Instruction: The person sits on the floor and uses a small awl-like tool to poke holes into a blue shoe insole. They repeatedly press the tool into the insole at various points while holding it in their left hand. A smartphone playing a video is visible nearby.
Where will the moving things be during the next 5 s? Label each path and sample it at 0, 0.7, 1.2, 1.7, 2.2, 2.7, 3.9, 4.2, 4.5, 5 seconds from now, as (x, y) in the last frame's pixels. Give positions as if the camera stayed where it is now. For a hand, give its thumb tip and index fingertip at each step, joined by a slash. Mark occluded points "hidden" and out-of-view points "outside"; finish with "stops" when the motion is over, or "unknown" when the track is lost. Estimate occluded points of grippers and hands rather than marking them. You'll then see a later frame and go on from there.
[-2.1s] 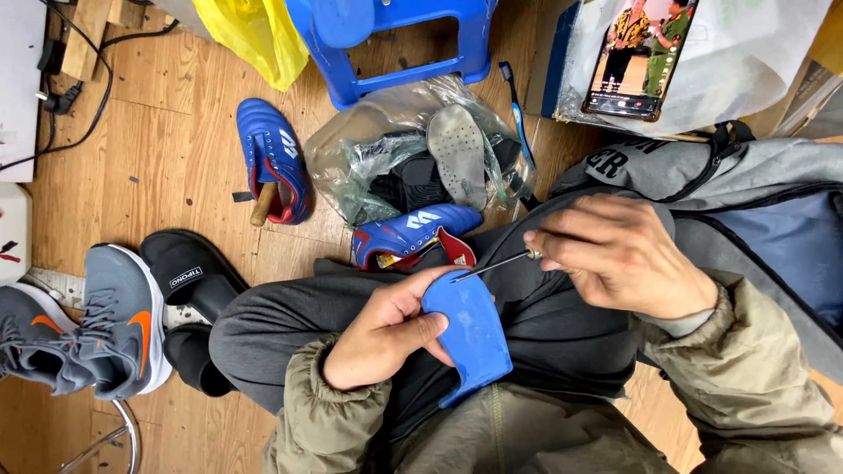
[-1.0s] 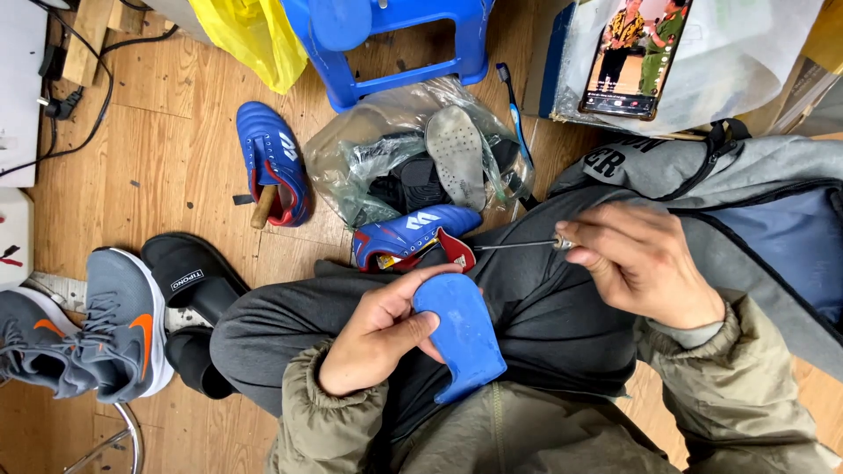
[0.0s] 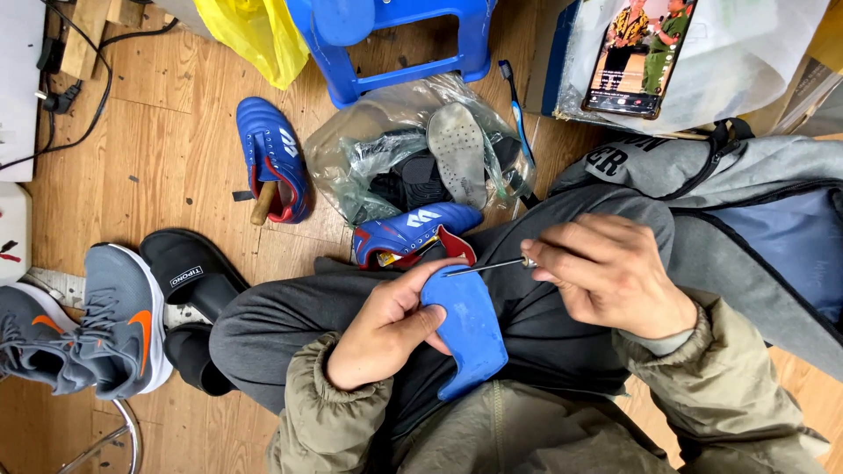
blue shoe insole: (469, 329) (470, 337) (476, 334) (479, 335) (476, 325) (483, 317) (490, 239) (489, 239) (477, 222) (482, 225)
awl with wooden handle: (523, 261) (522, 253) (521, 252) (534, 249) (546, 235) (545, 236) (504, 281) (499, 275) (482, 293) (475, 289)
left hand: (438, 310)/(466, 262) (445, 322)/(466, 274) (454, 319)/(474, 268) (454, 318)/(476, 267) (453, 305)/(476, 258) (460, 297)/(479, 253) (462, 273)/(448, 210) (437, 261)/(451, 218) (436, 263)/(456, 215) (440, 265)/(462, 223)
right hand: (530, 269)/(529, 256) (540, 252)/(530, 244) (539, 252)/(528, 241) (549, 250)/(541, 241) (559, 241)/(551, 229) (554, 243)/(548, 228) (506, 298)/(524, 273) (500, 289)/(515, 276) (486, 309)/(494, 291) (478, 309)/(486, 294)

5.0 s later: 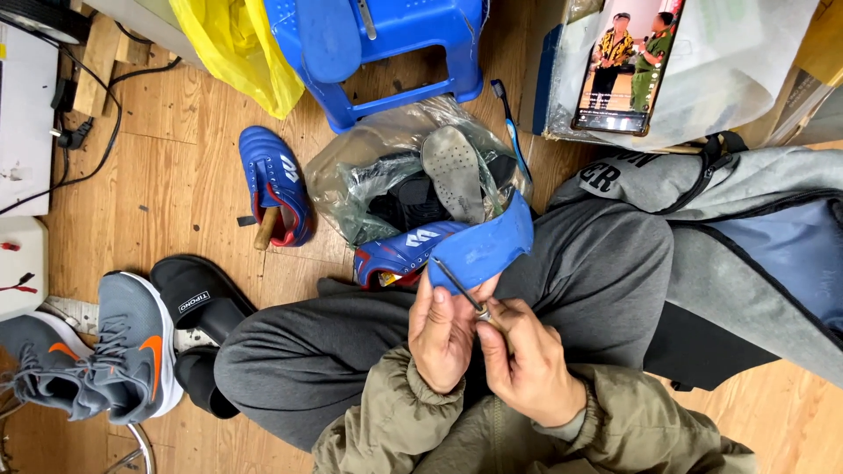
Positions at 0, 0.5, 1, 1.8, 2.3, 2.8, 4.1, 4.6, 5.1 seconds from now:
blue shoe insole: (483, 249) (486, 246) (487, 242) (491, 244) (492, 245) (492, 239) (498, 248) (497, 242) (493, 233)
awl with wooden handle: (479, 311) (478, 311) (470, 326) (474, 308) (478, 303) (479, 311) (488, 298) (482, 301) (479, 309)
left hand: (442, 291)/(463, 248) (446, 300)/(453, 247) (440, 294)/(445, 240) (448, 289)/(448, 242) (456, 295)/(455, 247) (452, 286)/(449, 239) (455, 290)/(458, 247) (456, 278)/(455, 225) (452, 273)/(449, 222)
right hand: (482, 331)/(490, 316) (471, 340)/(481, 323) (471, 342)/(481, 329) (475, 323)/(486, 312) (479, 318)/(491, 305) (481, 327)/(490, 313) (488, 314)/(499, 299) (486, 316)/(495, 303) (478, 323)/(487, 308)

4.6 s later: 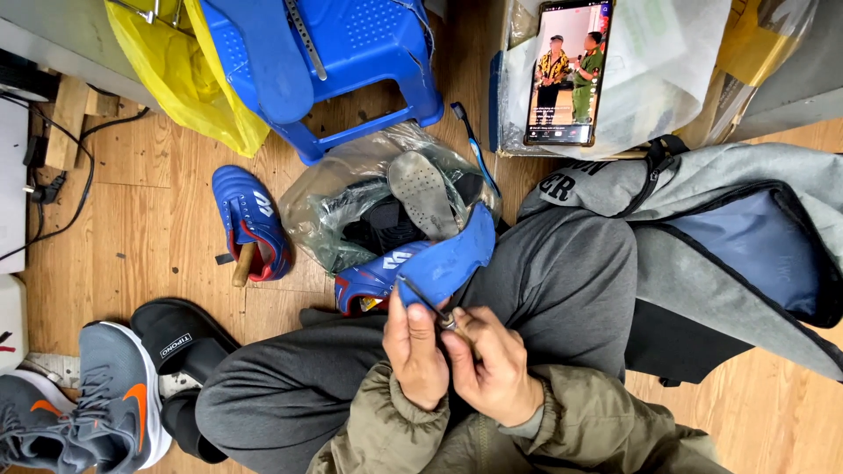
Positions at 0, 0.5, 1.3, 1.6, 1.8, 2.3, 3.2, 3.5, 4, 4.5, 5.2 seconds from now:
blue shoe insole: (449, 263) (444, 254) (432, 268) (432, 268) (443, 271) (430, 290) (475, 341) (481, 344) (487, 337) (455, 387) (439, 384)
awl with wooden handle: (444, 320) (441, 328) (440, 326) (440, 329) (454, 303) (719, 472) (531, 311) (513, 284) (550, 244) (531, 289) (526, 304)
left hand: (410, 302)/(409, 250) (407, 298)/(403, 248) (398, 301)/(408, 259) (402, 303)/(405, 260) (413, 311)/(416, 272) (380, 308)/(393, 268) (450, 298)/(464, 301) (462, 288)/(459, 289) (486, 367)/(522, 315) (437, 345)/(503, 340) (428, 342)/(475, 280)
right hand: (449, 334)/(456, 321) (442, 342)/(448, 327) (442, 340)/(449, 331) (443, 345)/(450, 335) (454, 317)/(463, 302) (608, 471)/(667, 465) (491, 332)/(492, 307) (487, 306)/(489, 287) (518, 266)/(516, 247) (538, 303)/(537, 280) (529, 311)/(535, 302)

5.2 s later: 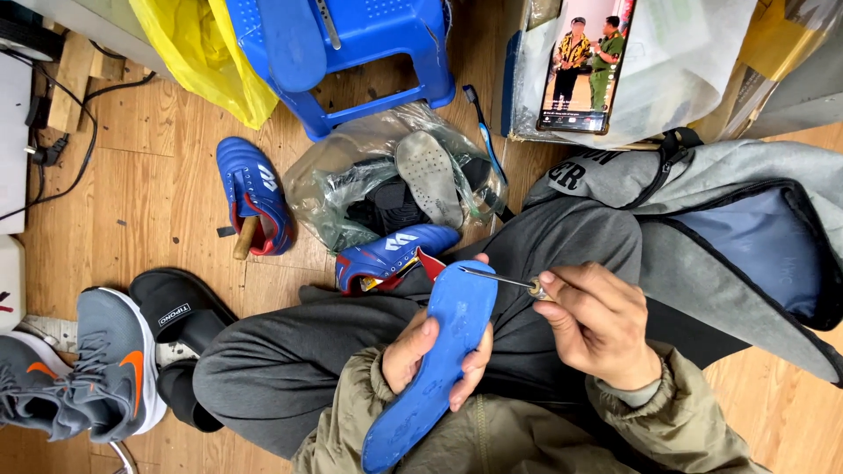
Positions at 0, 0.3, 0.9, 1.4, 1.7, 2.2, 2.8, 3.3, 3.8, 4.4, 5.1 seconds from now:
blue shoe insole: (441, 362) (443, 361) (440, 360) (453, 363) (454, 364) (451, 361) (446, 360) (456, 361) (462, 365) (463, 368) (445, 373)
awl with wooden handle: (532, 287) (525, 291) (541, 292) (539, 291) (536, 293) (546, 290) (550, 286) (547, 288) (547, 294) (555, 291) (573, 269)
left hand: (433, 319)/(481, 262) (435, 325)/(479, 265) (428, 323)/(470, 261) (444, 328)/(488, 273) (443, 331)/(495, 282) (441, 326)/(489, 267) (435, 326)/(494, 285) (443, 335)/(498, 326) (466, 336)/(516, 300) (466, 339)/(493, 361) (441, 336)/(484, 369)
right hand: (534, 294)/(541, 285) (534, 300)/(537, 286) (548, 303)/(550, 284) (545, 303)/(547, 285) (543, 302)/(545, 285) (551, 302)/(554, 285) (555, 297)/(558, 280) (555, 299)/(558, 282) (553, 303)/(556, 288) (565, 296)/(560, 280) (592, 270)/(578, 256)

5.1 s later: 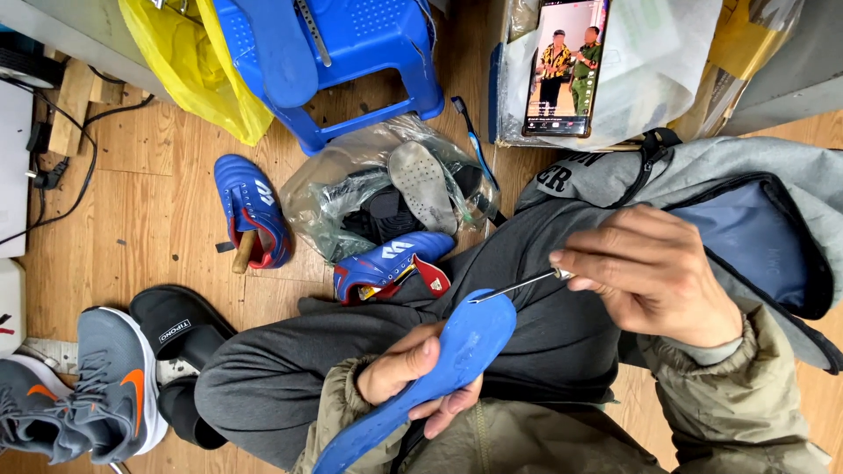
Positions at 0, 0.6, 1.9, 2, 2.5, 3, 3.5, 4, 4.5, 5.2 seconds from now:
blue shoe insole: (435, 378) (428, 377) (433, 375) (433, 375) (435, 374) (434, 372) (438, 365) (431, 344) (385, 291) (387, 270)
awl with wooden handle: (555, 273) (532, 278) (535, 279) (543, 271) (544, 274) (541, 274) (536, 278) (506, 267) (444, 205) (401, 205)
left hand: (428, 342)/(473, 373) (436, 334)/(468, 386) (436, 336)/(476, 366) (437, 338)/(484, 356) (440, 338)/(485, 348) (438, 337)/(486, 337) (439, 333)/(495, 306) (421, 313)/(476, 300) (373, 250)/(419, 245) (366, 230)/(397, 214)
right hand: (573, 272)/(558, 260) (558, 266)/(529, 267) (557, 279)/(536, 264) (565, 273)/(544, 257) (569, 276)/(545, 261) (565, 276)/(542, 264) (557, 282)/(534, 268) (516, 271)/(504, 255) (456, 210)/(447, 195) (418, 212)/(402, 198)

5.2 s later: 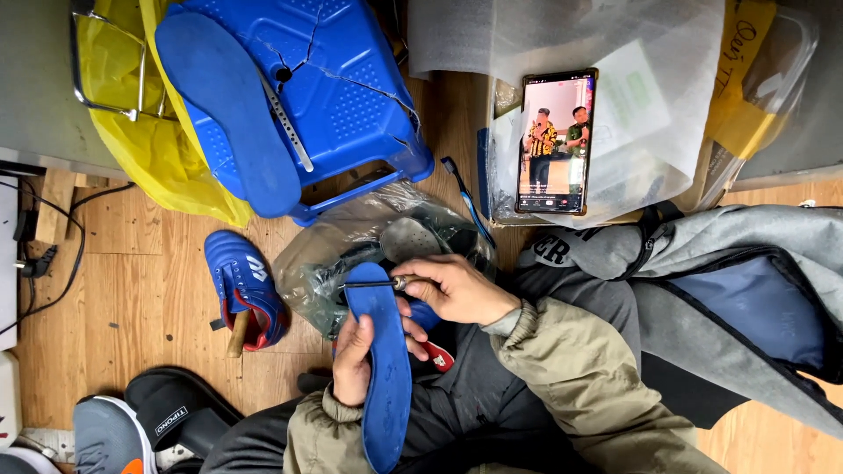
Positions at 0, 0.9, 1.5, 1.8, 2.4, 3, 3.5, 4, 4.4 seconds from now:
blue shoe insole: (386, 358) (392, 358) (393, 359) (392, 358) (389, 355) (390, 363) (399, 383) stops
awl with wooden handle: (396, 282) (388, 298) (387, 298) (389, 296) (388, 294) (413, 248) (429, 277) (432, 281) (435, 265)
left hand: (363, 319)/(393, 294) (368, 299)/(383, 284) (368, 299)/(381, 285) (369, 299)/(382, 285) (367, 301)/(382, 282) (315, 327)/(342, 236) (337, 317)/(388, 256) (344, 324)/(395, 268) (338, 336)/(385, 267)
right hand: (414, 288)/(396, 274) (406, 304)/(389, 290) (411, 301)/(392, 293) (412, 301)/(393, 293) (413, 299)/(396, 293) (420, 257)/(408, 238) (437, 272)/(422, 261) (439, 277)/(424, 269) (441, 260)/(430, 251)

